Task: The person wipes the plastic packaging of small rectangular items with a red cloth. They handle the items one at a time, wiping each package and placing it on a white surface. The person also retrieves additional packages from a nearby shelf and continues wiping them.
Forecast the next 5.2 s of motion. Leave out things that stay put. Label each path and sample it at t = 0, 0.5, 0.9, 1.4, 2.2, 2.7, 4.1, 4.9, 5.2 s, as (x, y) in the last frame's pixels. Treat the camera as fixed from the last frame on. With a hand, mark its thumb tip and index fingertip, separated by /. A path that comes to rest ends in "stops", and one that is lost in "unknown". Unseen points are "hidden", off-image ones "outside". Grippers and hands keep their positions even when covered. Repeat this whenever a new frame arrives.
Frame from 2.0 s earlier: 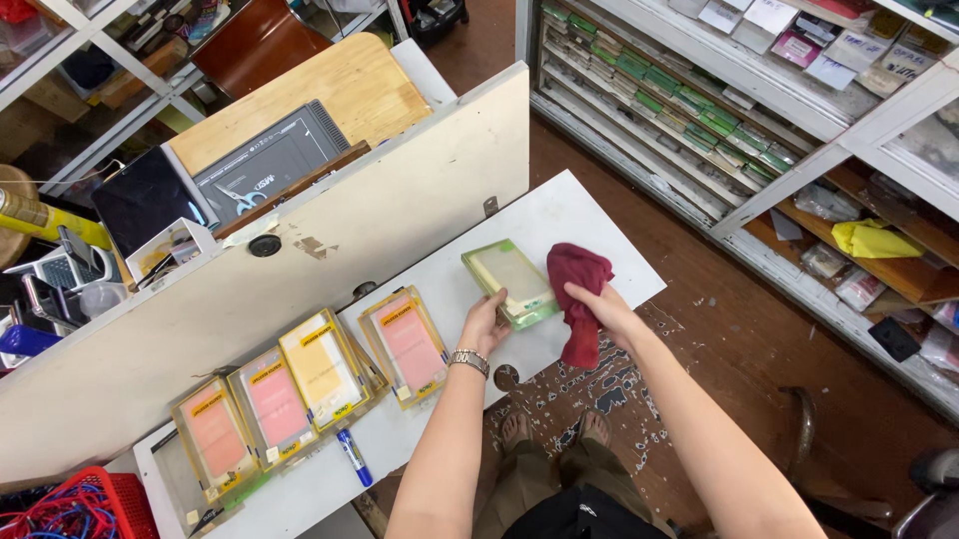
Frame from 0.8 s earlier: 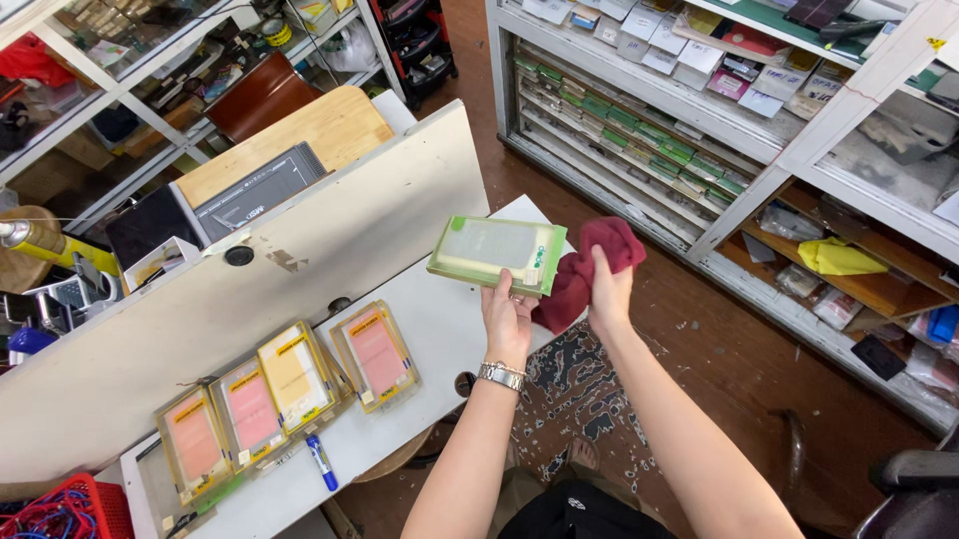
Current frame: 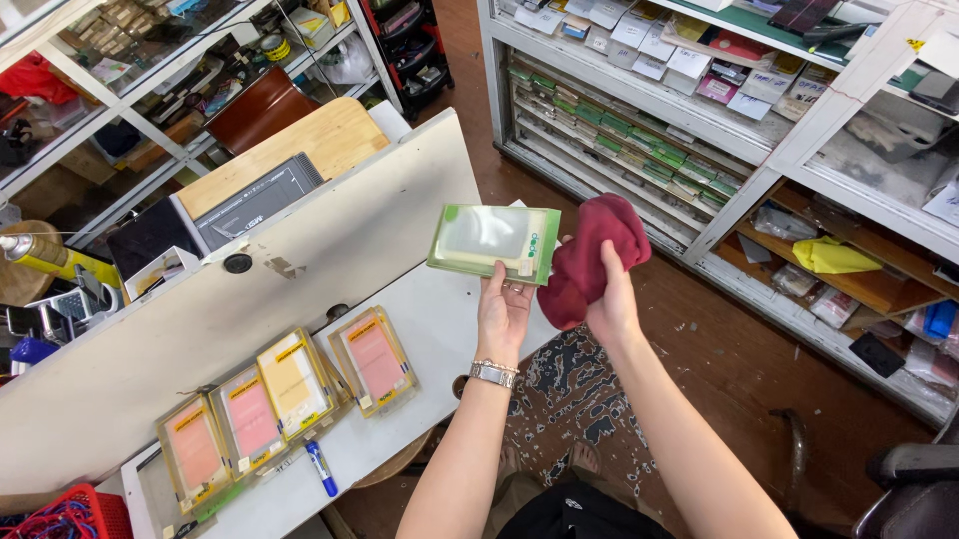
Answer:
dark red cloth: (593, 255) (613, 267) (537, 242) (551, 234) (609, 256) (588, 271) (513, 342) (499, 299) (499, 299)
green package with pale grey case: (493, 243) (507, 251) (507, 265) (542, 295) (547, 301) (535, 305) (492, 282) (403, 334) (410, 318)
left hand: (498, 263)/(498, 246) (510, 272)/(506, 255) (527, 284)/(527, 269) (535, 306)/(539, 296) (529, 306)/(536, 302) (512, 275)/(514, 278) (464, 272)/(463, 268) (368, 325)/(365, 320) (356, 348)/(337, 360)
right hand: (601, 246)/(586, 233) (604, 258)/(616, 235) (541, 265)/(557, 239) (547, 253)/(560, 232) (609, 231)/(591, 240) (557, 255)/(550, 266) (536, 275)/(510, 278) (422, 324)/(416, 323) (428, 320)/(419, 328)

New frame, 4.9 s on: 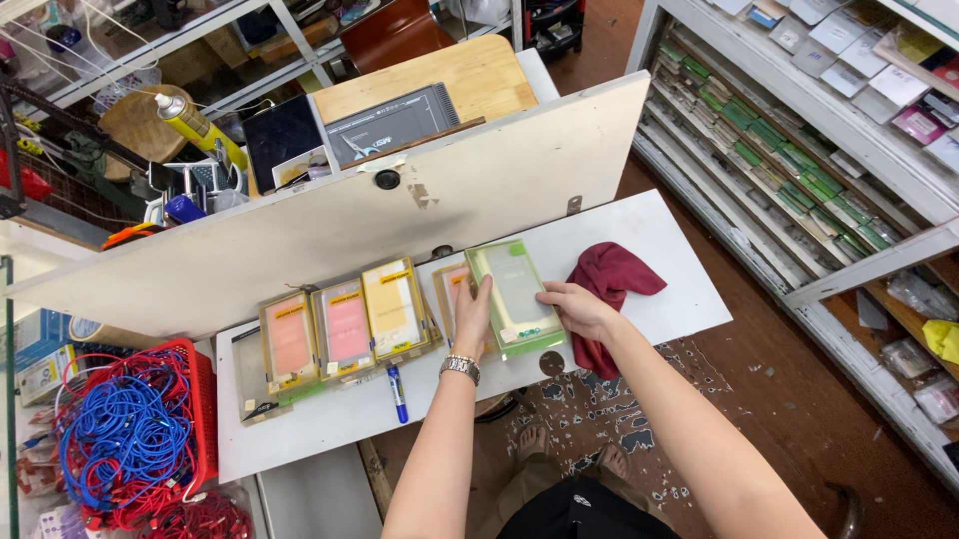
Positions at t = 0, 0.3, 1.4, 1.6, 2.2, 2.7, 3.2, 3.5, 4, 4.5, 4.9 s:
dark red cloth: (611, 289) (611, 289) (611, 289) (611, 289) (611, 289) (606, 293) (571, 258) (617, 295) (592, 288) stops
green package with pale grey case: (515, 296) (513, 281) (489, 288) (477, 290) hidden hidden hidden hidden hidden hidden hidden
yellow package with pink case: (454, 299) (470, 307) (427, 285) (433, 286) (465, 286) stops
left hand: (486, 278)/(479, 271) (454, 294)/(430, 300) (416, 286)/(394, 286) (416, 282)/(395, 283) (450, 279)/(432, 277) (414, 237)/(480, 217) (569, 245)/(593, 244) (590, 263)/(585, 260) (691, 262)/(682, 256) (792, 225)/(800, 224) (861, 183)/(869, 189)
right hand: (540, 293)/(528, 289) (532, 288)/(518, 293) (504, 292)/(505, 280) (481, 276)/(496, 263) (481, 266)/(482, 272) (578, 317)/(587, 279) (581, 255)/(598, 229) (635, 260)/(649, 243) (734, 266)/(721, 259) (852, 231)/(839, 225) (916, 187)/(899, 184)

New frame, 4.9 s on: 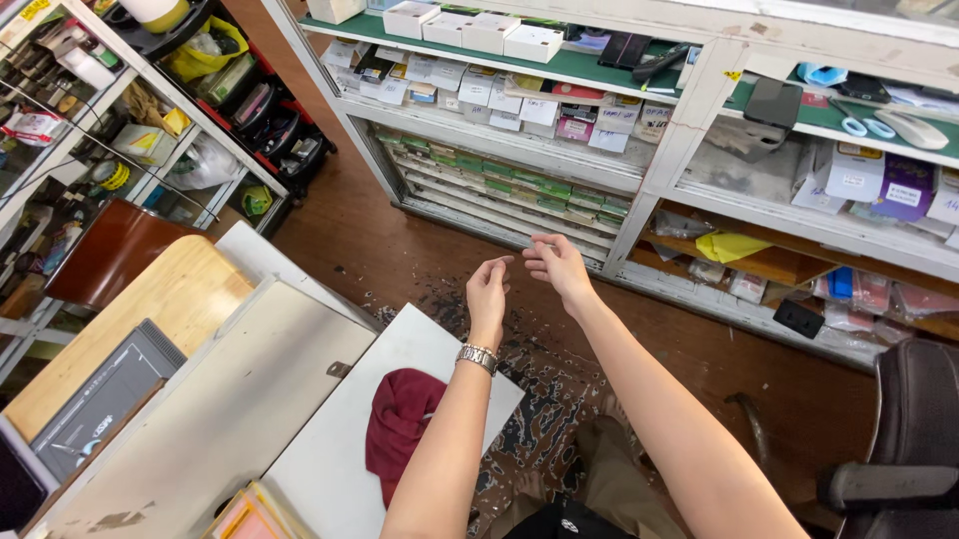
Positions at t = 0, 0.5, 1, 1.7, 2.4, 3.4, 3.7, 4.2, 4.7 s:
left hand: (499, 263)/(511, 260) (509, 182)/(515, 180) (473, 184)/(476, 183) (478, 203)/(481, 202) (483, 198)/(484, 195) (476, 203)/(480, 200) (471, 209)/(474, 205) (464, 192)/(463, 191) (458, 192)/(458, 191)
right hand: (540, 243)/(534, 239) (536, 171)/(530, 171) (499, 178)/(496, 178) (493, 202)/(491, 202) (493, 187)/(493, 177) (497, 174)/(497, 172) (495, 171)/(494, 174) (491, 196)/(490, 199) (495, 178)/(495, 181)

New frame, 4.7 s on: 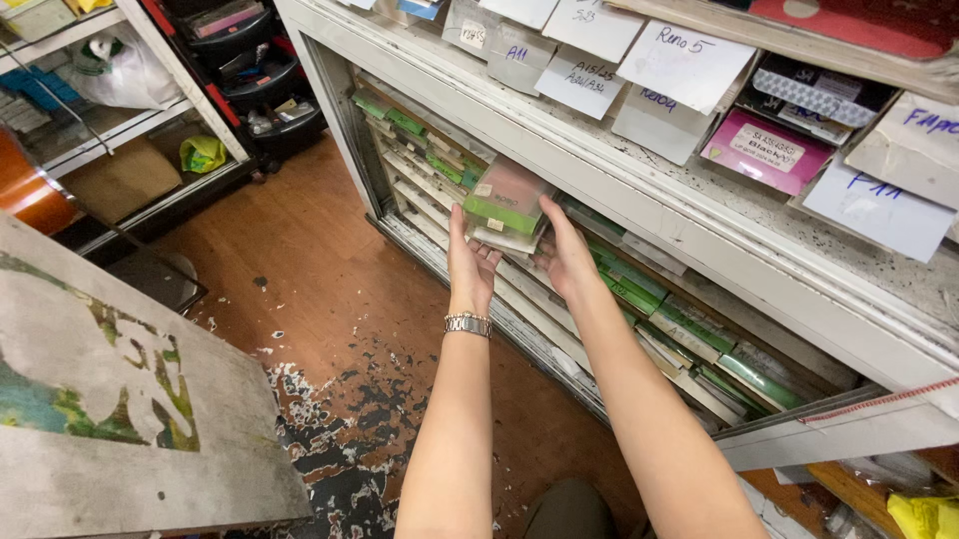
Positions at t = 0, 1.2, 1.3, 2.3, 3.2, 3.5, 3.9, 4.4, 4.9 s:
green package with pink case: (506, 199) (110, 343) outside hidden outside outside outside outside outside
green package with peach case: (502, 237) outside outside hidden outside hidden hidden hidden hidden
left hand: (454, 209)/(465, 208) outside/(87, 518) outside unknown
right hand: (547, 201)/(546, 210) outside/(237, 459) unknown

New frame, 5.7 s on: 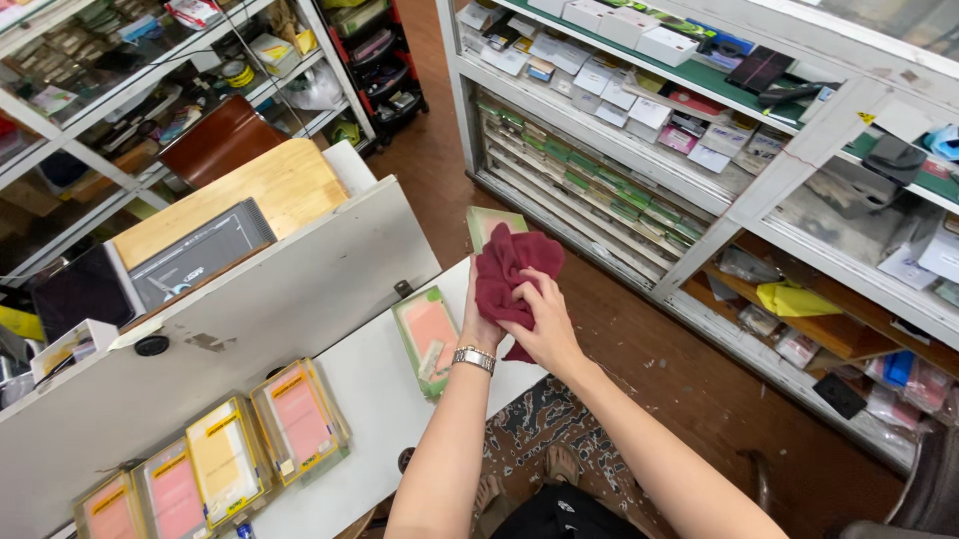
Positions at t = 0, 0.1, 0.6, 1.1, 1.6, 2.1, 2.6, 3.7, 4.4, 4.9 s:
dark red cloth: (515, 277) (533, 278) (623, 271) (556, 242) (571, 251) (576, 255) (592, 260) (587, 263) (533, 295) (530, 290)
green package with pink case: (496, 247) (506, 245) (533, 273) (548, 290) (566, 312) (570, 325) (569, 331) (536, 275) (474, 265) (469, 264)
left hand: (472, 256)/(506, 246) (489, 257)/(526, 255) (507, 261)/(536, 259) (544, 292)/(555, 286) (557, 304)/(559, 274) (558, 316)/(567, 294) (557, 318)/(569, 297) (520, 277)/(519, 262) (490, 266)/(501, 254) (478, 268)/(486, 253)
right hand: (501, 320)/(517, 300) (520, 319)/(536, 300) (611, 279)/(633, 265) (557, 272)/(554, 230) (565, 256)/(574, 226) (568, 243)/(575, 232) (585, 241)/(591, 227) (581, 246)/(581, 234) (532, 301)/(542, 276) (530, 311)/(535, 282)

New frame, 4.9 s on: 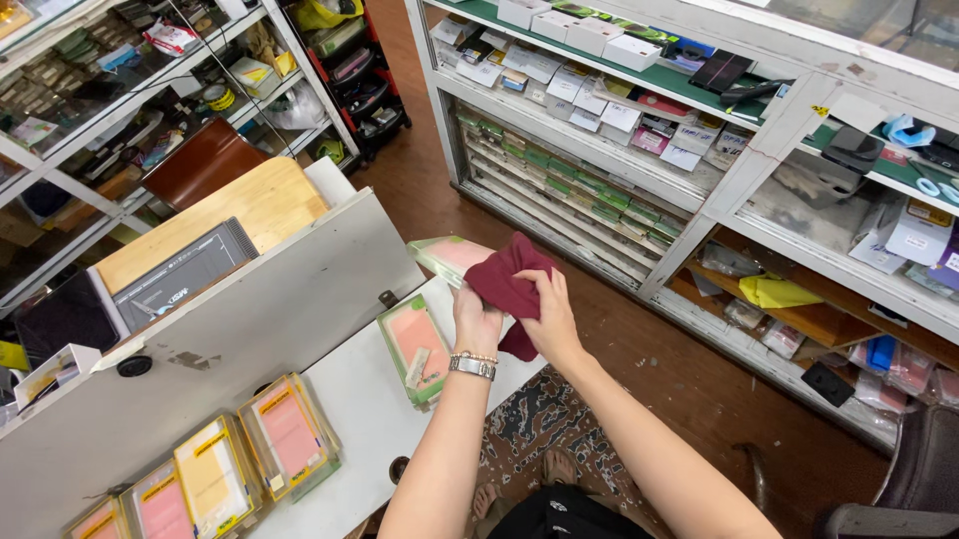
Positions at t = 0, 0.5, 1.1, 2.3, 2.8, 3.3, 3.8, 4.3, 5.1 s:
dark red cloth: (511, 284) (511, 290) (543, 301) (565, 302) (577, 299) (585, 264) (567, 288) (581, 274) (550, 282)
green package with pink case: (457, 265) (454, 259) (464, 268) (532, 254) (525, 279) (544, 303) (531, 294) (534, 299) (488, 284)
left hand: (466, 269)/(474, 254) (470, 273)/(464, 265) (471, 276)/(470, 265) (513, 300)/(539, 303) (512, 280)/(501, 259) (528, 302)/(527, 278) (556, 278)/(518, 258) (520, 270)/(552, 280) (495, 256)/(456, 260)
right hand: (515, 307)/(518, 278) (531, 326)/(503, 292) (571, 322)/(544, 285) (559, 275)/(551, 268) (552, 282)/(569, 257) (580, 246)/(576, 238) (570, 259)/(545, 264) (578, 265)/(592, 250) (535, 290)/(541, 269)

